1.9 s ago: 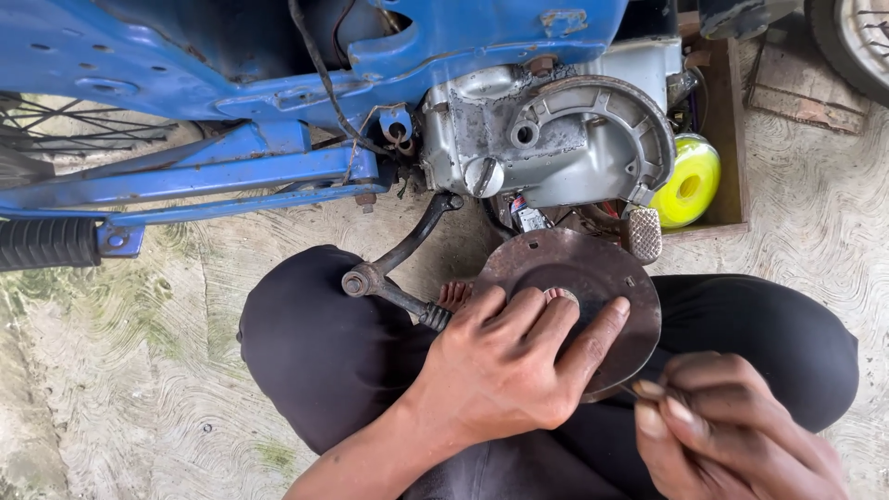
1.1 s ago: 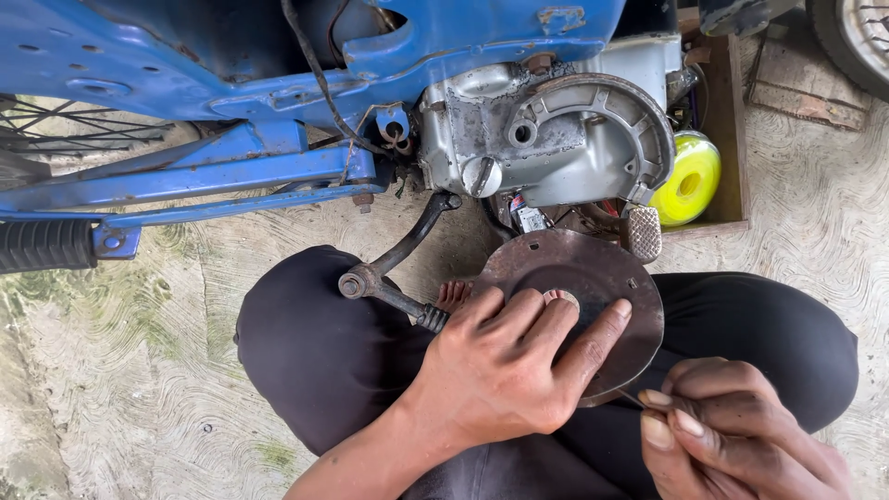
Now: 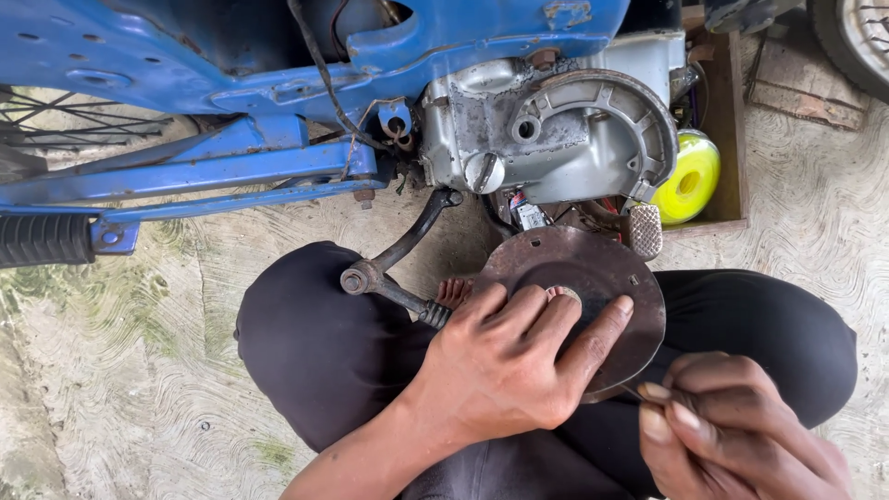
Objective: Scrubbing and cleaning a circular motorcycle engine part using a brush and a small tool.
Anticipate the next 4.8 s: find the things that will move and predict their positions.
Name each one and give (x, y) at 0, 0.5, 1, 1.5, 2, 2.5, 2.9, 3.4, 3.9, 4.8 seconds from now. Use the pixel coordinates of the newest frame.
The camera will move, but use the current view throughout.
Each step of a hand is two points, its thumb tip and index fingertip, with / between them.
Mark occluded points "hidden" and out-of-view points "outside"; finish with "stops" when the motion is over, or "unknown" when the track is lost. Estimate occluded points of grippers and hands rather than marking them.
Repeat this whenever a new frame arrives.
thin metal tool: (636, 394) (639, 387) (643, 394) (643, 392) (638, 389) (637, 393) (639, 384) (655, 404) stops
right hand: (646, 406)/(674, 418) (649, 405)/(678, 416) (659, 406)/(686, 421) (652, 403)/(679, 416) (649, 406)/(681, 415) (648, 401)/(676, 417) (645, 395)/(674, 404) (681, 412)/(709, 424) (679, 428)/(705, 435) (661, 414)/(688, 419)

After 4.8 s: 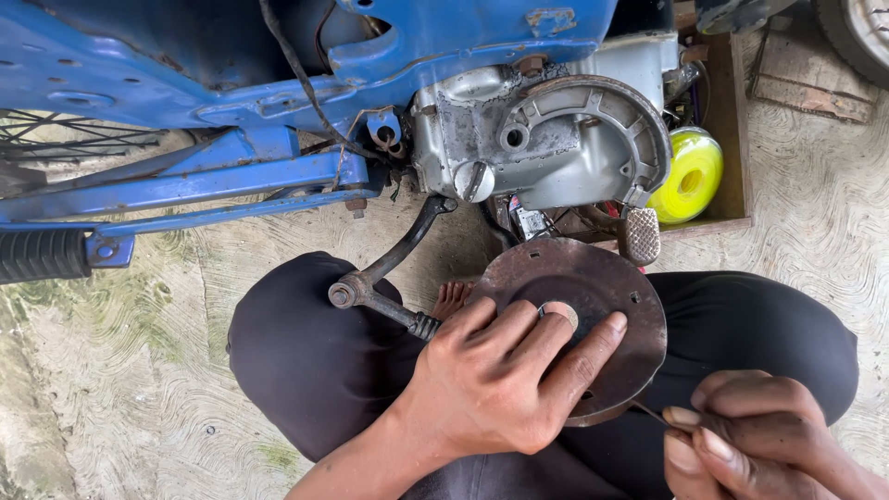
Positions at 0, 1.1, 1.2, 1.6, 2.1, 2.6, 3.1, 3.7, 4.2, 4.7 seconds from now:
thin metal tool: (654, 415) (666, 413) (662, 416) (643, 408) (641, 413) (639, 421) (639, 421) (638, 402) (648, 406) (658, 386)
right hand: (660, 422)/(688, 429) (708, 429)/(743, 438) (705, 433)/(738, 441) (664, 426)/(695, 442) (657, 424)/(682, 433) (673, 441)/(698, 449) (651, 424)/(675, 436) (655, 418)/(685, 435) (676, 428)/(705, 439) (672, 396)/(701, 409)

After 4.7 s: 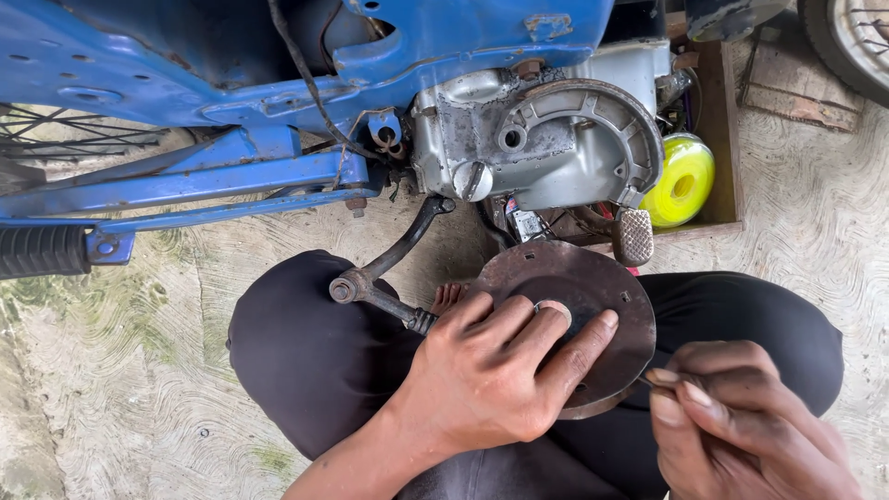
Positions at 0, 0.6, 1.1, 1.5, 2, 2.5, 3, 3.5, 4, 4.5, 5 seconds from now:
thin metal tool: (647, 382) (653, 383) (660, 399) (640, 408) (642, 396) (632, 386) (626, 383) (632, 391) (649, 397) (652, 410) (639, 410)
right hand: (661, 391)/(689, 403) (676, 394)/(702, 404) (686, 408)/(715, 418) (650, 413)/(678, 428) (648, 399)/(674, 409) (645, 398)/(667, 403) (634, 389)/(653, 388) (635, 390)/(650, 388) (670, 406)/(702, 414) (678, 425)/(694, 409) (670, 424)/(700, 425)

